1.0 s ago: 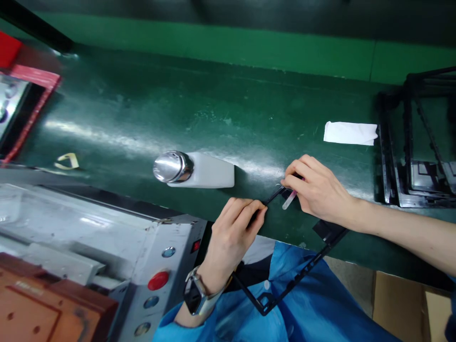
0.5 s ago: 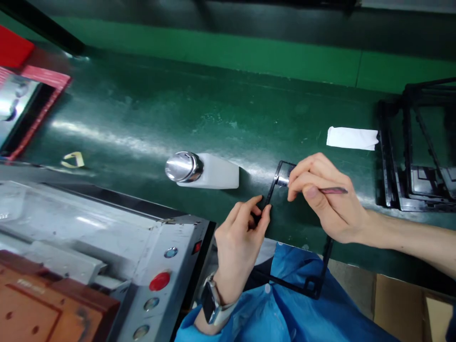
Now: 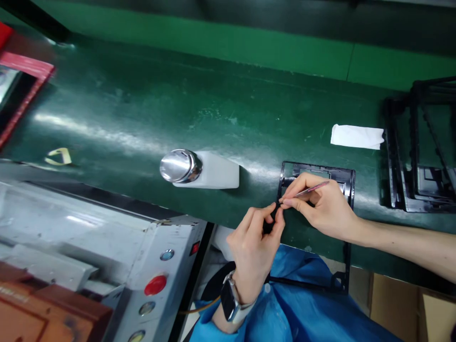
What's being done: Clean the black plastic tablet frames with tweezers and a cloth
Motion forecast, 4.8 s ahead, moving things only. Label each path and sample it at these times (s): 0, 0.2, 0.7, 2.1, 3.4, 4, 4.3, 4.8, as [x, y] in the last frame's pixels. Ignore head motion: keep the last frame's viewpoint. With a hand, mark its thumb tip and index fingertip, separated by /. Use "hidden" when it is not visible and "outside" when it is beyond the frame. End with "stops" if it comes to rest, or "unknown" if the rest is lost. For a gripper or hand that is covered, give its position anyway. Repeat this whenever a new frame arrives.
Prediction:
black plastic tablet frame: [311, 226] [311, 227] [310, 226] [307, 232] [304, 243] [302, 244] stops
pink-handled metal tweezers: [305, 192] [305, 192] [304, 194] [311, 176] [301, 206] stops
left hand: [276, 211]/[276, 209] [277, 211]/[276, 210] [276, 210]/[277, 210] [277, 212]/[277, 209] [264, 212]/[268, 214] [264, 211]/[271, 218] [256, 217]/[260, 225] [270, 221]/[275, 219]
right hand: [282, 202]/[289, 203] [282, 201]/[289, 204] [283, 203]/[289, 207] [290, 188]/[285, 190] [294, 188]/[288, 196] [296, 188]/[289, 197] stops

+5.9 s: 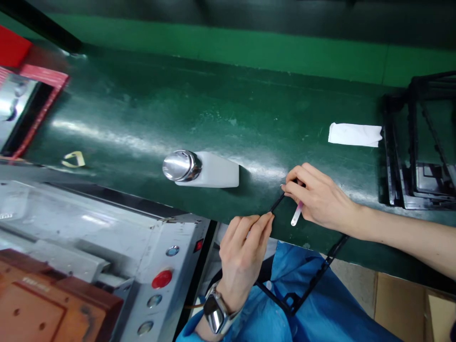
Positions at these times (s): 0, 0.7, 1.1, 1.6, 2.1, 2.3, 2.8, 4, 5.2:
left hand: [267, 220]/[271, 216] [263, 218]/[266, 218] [264, 214]/[269, 221] [253, 222]/[258, 227] [258, 225]/[261, 224] [262, 228]/[267, 225] [261, 225]/[265, 225] [260, 227]/[264, 224] [258, 231]/[262, 229]

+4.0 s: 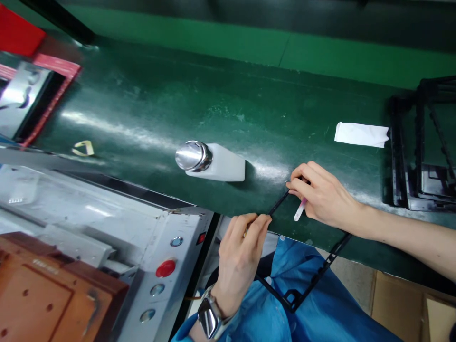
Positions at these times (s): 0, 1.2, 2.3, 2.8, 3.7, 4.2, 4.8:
black plastic tablet frame: [299, 241] [300, 243] [299, 244] [299, 245] [292, 250] stops
left hand: [264, 222]/[268, 219] [261, 226]/[266, 224] [262, 219]/[267, 222] [249, 223]/[256, 230] [227, 270]/[235, 279] [240, 242]/[248, 240] [255, 242]/[258, 241]
right hand: [303, 185]/[292, 193] [302, 187]/[291, 193] [305, 186]/[292, 194] [302, 185]/[291, 193] [294, 187]/[292, 194] stops

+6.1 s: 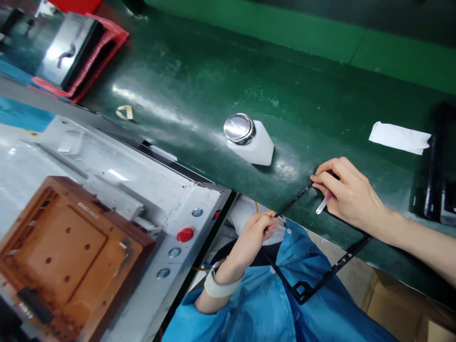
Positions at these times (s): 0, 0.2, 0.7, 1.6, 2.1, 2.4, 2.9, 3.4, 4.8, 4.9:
left hand: [275, 223]/[266, 230] [274, 225]/[268, 230] [276, 225]/[268, 231] [278, 225]/[268, 231] [275, 226]/[267, 232] [276, 225]/[268, 232] [278, 225]/[269, 233] [274, 228]/[268, 234] [275, 228]/[273, 237] [276, 224]/[276, 238]

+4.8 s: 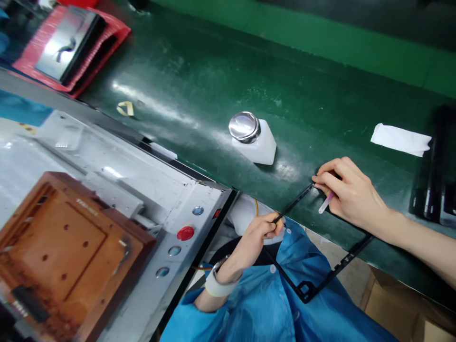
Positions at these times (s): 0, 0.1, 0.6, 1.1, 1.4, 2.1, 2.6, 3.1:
black plastic tablet frame: [315, 238] [318, 234] [314, 176] [320, 177] [320, 173] stops
pink-handled metal tweezers: [328, 199] [331, 194] [367, 184] [322, 195] [320, 196] stops
left hand: [276, 227]/[274, 236] [277, 224]/[277, 237] [290, 213]/[279, 224] [301, 218]/[292, 184] [308, 232]/[291, 182] stops
right hand: [323, 180]/[316, 186] [324, 176]/[317, 182] [347, 178]/[322, 192] [295, 200]/[302, 203] [294, 200]/[299, 204] stops

